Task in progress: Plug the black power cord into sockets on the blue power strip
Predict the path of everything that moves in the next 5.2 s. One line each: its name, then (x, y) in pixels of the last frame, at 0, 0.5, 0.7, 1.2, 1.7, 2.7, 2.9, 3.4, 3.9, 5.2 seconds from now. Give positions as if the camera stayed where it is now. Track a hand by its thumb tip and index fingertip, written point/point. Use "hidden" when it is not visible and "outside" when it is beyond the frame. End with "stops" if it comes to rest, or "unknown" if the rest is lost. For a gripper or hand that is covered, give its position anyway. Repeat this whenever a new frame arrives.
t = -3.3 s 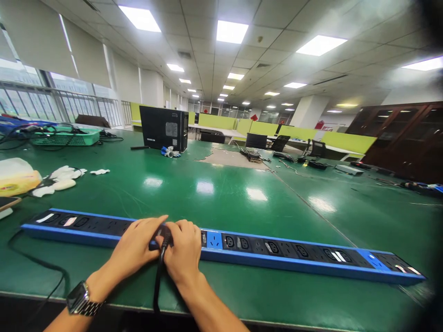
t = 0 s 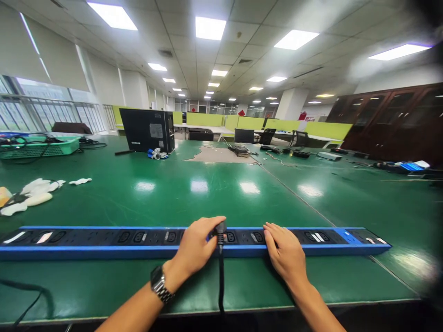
black power cord with plug: (221, 234) (255, 239) (249, 239) (251, 241) (228, 228) (165, 246) (155, 238) (149, 237) (151, 241) (204, 240)
left hand: (216, 235)/(226, 221) (250, 239)/(253, 228) (245, 237)/(248, 228) (206, 249)/(205, 220) (156, 222)/(165, 215) (157, 247)/(171, 231) (153, 237)/(159, 225) (157, 235)/(159, 226) (155, 242)/(159, 229) (196, 244)/(206, 229)
right hand: (266, 233)/(262, 227) (264, 234)/(261, 228) (263, 234)/(261, 228) (244, 245)/(246, 226) (220, 227)/(222, 217) (177, 248)/(178, 226) (205, 244)/(206, 231) (230, 277)/(228, 272) (225, 277)/(225, 273) (224, 276)/(225, 271)

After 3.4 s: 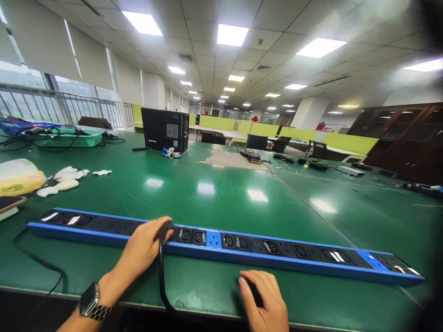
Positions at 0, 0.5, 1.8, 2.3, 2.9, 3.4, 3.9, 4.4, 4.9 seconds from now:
black power cord with plug: (164, 232) (166, 236) (216, 242) (238, 257) (268, 244) (264, 249) (268, 254) (217, 214) (168, 236)
left hand: (172, 231)/(174, 223) (170, 237)/(173, 225) (208, 245)/(219, 231) (227, 259)/(238, 243) (229, 250)/(233, 233) (238, 252)/(244, 238) (262, 252)/(269, 243) (215, 213)/(219, 200) (167, 235)/(176, 224)
right hand: (241, 283)/(239, 278) (237, 283)/(236, 278) (235, 281)/(236, 276) (235, 276)/(246, 251) (260, 241)/(261, 238) (258, 257)/(268, 239) (267, 277)/(286, 259) (263, 280)/(271, 275) (251, 276)/(257, 270)

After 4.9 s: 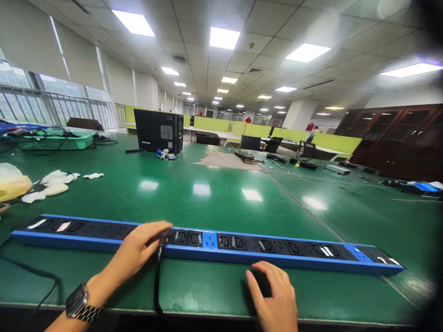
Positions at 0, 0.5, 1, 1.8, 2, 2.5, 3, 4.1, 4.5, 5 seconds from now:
black power cord with plug: (164, 239) (164, 238) (170, 229) (260, 249) (260, 247) (261, 249) (205, 233) (202, 234) (203, 235) (196, 233)
left hand: (163, 238)/(172, 226) (158, 244)/(167, 216) (160, 248)/(164, 213) (183, 243)/(185, 225) (219, 252)/(225, 238) (257, 247)/(266, 243) (214, 232)/(214, 222) (211, 236)/(210, 228) (212, 237)/(212, 233) (209, 232)/(208, 232)
right hand: (247, 275)/(253, 268) (165, 250)/(169, 231) (168, 228)/(168, 214) (254, 245)/(252, 234) (251, 253)/(259, 232) (262, 276)/(271, 269) (257, 274)/(263, 271) (258, 276)/(261, 274) stops

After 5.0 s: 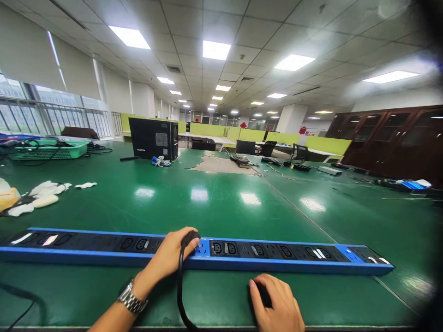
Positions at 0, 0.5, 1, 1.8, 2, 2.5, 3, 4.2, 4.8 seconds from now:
black power cord with plug: (188, 241) (204, 250) (203, 251) (146, 245) (153, 246) (154, 241) (204, 247) (259, 248) (254, 247)
left hand: (199, 239)/(200, 239) (206, 252)/(209, 241) (197, 254)/(209, 240) (153, 246)/(157, 234) (152, 246)/(163, 234) (164, 242)/(166, 230) (201, 250)/(209, 238) (209, 257)/(212, 249) (211, 260)/(214, 250)
right hand: (251, 283)/(255, 282) (250, 284)/(254, 282) (251, 283)/(254, 282) (249, 284)/(252, 283) (250, 284)/(253, 283) (250, 284)/(254, 283) (252, 284)/(253, 284) (252, 247)/(249, 240) (251, 248)/(249, 238)

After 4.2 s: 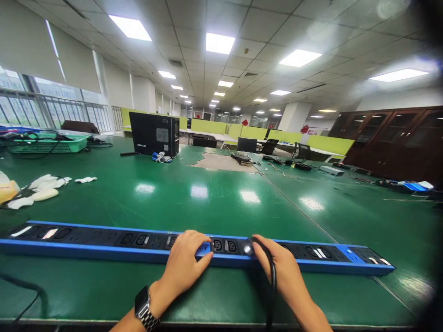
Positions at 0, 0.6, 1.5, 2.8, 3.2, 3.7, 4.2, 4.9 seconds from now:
black power cord with plug: (260, 246) (254, 245) (258, 249) (204, 249) (153, 224) (153, 244) (167, 241) (203, 246)
left hand: (210, 254)/(212, 246) (211, 257)/(214, 248) (251, 250)/(258, 241) (204, 253)/(210, 236) (166, 222)/(163, 212) (157, 244)/(162, 231) (176, 241)/(177, 229) (204, 249)/(208, 235)
right hand: (252, 245)/(249, 238) (251, 246)/(249, 236) (264, 287)/(262, 300) (259, 284)/(260, 298) (260, 284)/(259, 296) (260, 284)/(259, 296) (259, 285)/(259, 297) (257, 283)/(256, 291)

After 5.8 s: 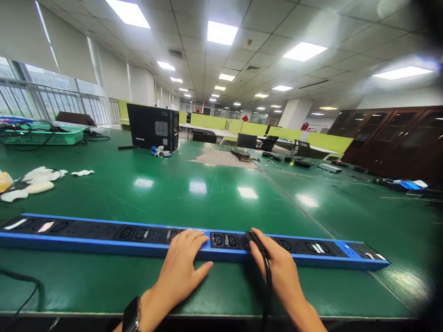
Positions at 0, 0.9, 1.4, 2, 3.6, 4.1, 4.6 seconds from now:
left hand: (207, 263)/(211, 241) (237, 264)/(239, 234) (247, 282)/(247, 241) (249, 259)/(252, 230) unknown
right hand: (252, 244)/(251, 231) (252, 243)/(250, 230) (254, 246)/(254, 233) (250, 273)/(263, 250) unknown

